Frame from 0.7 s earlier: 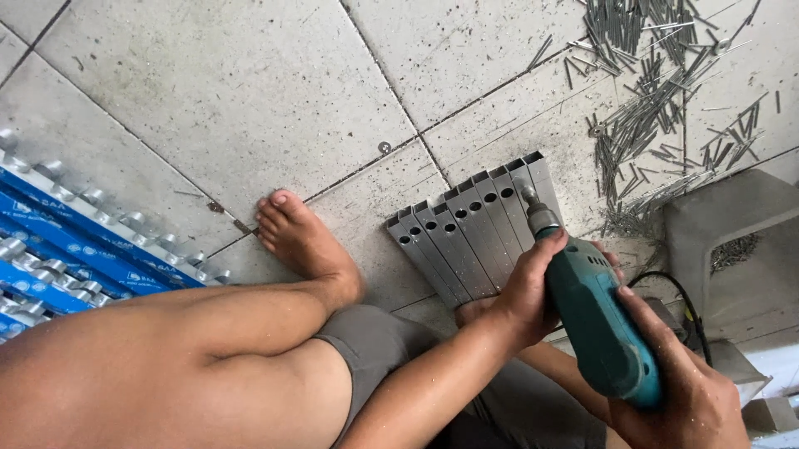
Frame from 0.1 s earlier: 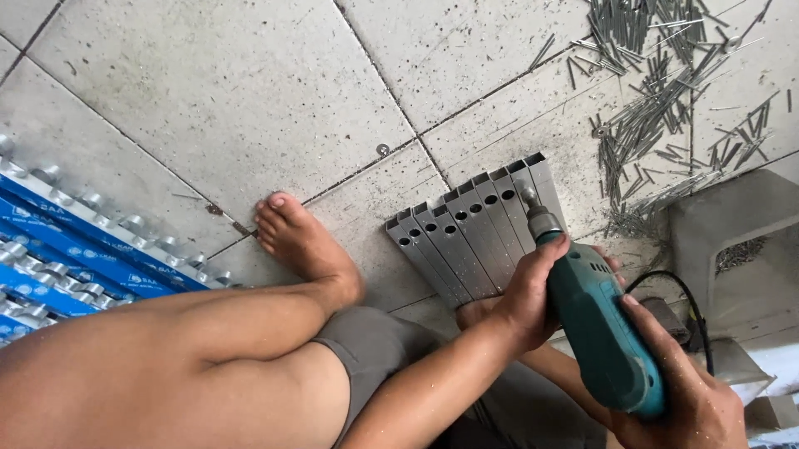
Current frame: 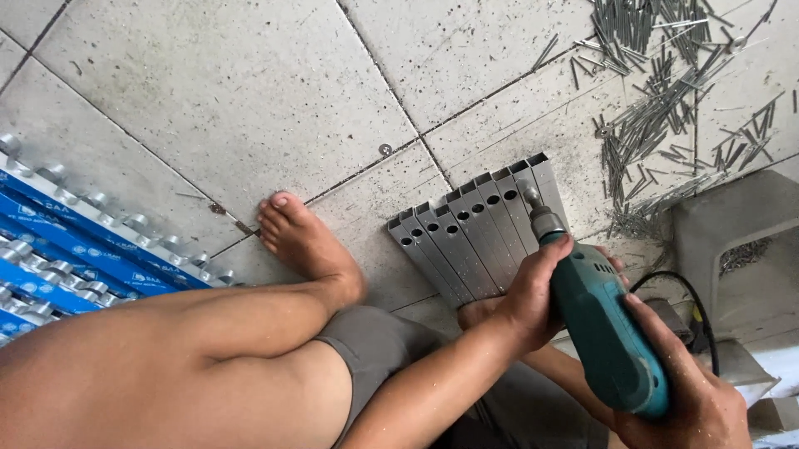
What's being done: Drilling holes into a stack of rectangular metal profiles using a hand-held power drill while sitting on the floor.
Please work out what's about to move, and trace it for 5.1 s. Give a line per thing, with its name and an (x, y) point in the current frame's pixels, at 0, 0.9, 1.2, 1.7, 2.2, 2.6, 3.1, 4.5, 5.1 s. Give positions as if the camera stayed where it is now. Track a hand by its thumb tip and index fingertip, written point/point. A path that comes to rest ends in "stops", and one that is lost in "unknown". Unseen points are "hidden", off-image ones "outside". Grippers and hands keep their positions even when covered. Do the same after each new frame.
teal power drill: (599, 317) (592, 312) (593, 304) (600, 312) (589, 302) (593, 303) (587, 303) (601, 309) (606, 309)
left hand: (566, 236)/(612, 261) (547, 233)/(600, 248) (546, 224)/(594, 242) (557, 231)/(604, 249) (555, 214)/(597, 234) (561, 218)/(600, 238) (550, 221)/(599, 243) (575, 238)/(611, 248) (582, 234)/(629, 258)
right hand: (623, 398)/(634, 301) (640, 399)/(617, 287) (586, 382)/(620, 280) (617, 389)/(632, 296) (603, 366)/(610, 284) (603, 382)/(616, 290) (617, 380)/(618, 290) (627, 397)/(631, 294) (625, 388)/(637, 289)

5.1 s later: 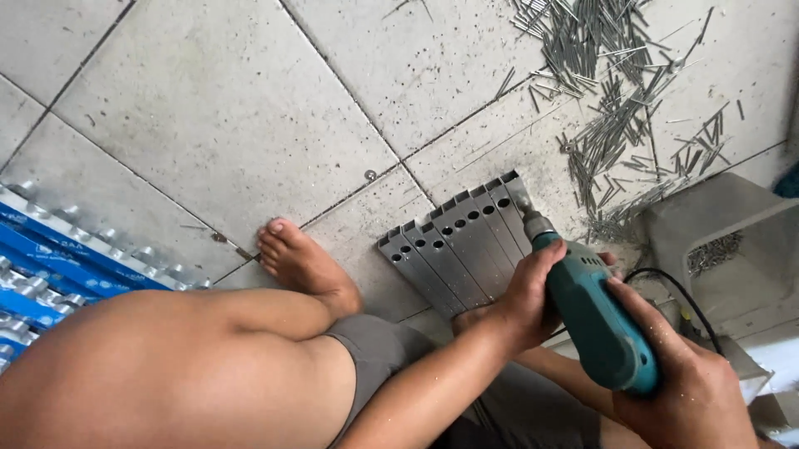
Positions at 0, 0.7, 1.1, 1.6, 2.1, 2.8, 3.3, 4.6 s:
teal power drill: (592, 309) (586, 314) (580, 306) (587, 291) (609, 294) hidden hidden (553, 402)
stack of rectangular metal profiles: (474, 262) (474, 262) (474, 262) (474, 262) (474, 262) (474, 262) (526, 297) (520, 302)
left hand: (562, 241)/(607, 261) (557, 241)/(604, 258) (546, 237)/(594, 255) (541, 234)/(573, 258) (554, 243)/(574, 257) (452, 292)/(533, 283) (425, 308)/(514, 303) (487, 267)/(510, 228)
right hand: (617, 384)/(617, 289) (593, 385)/(618, 287) (590, 379)/(608, 281) (629, 369)/(625, 273) (646, 370)/(646, 270) (541, 288)/(556, 284) (583, 312)/(600, 318) (516, 399)/(549, 400)

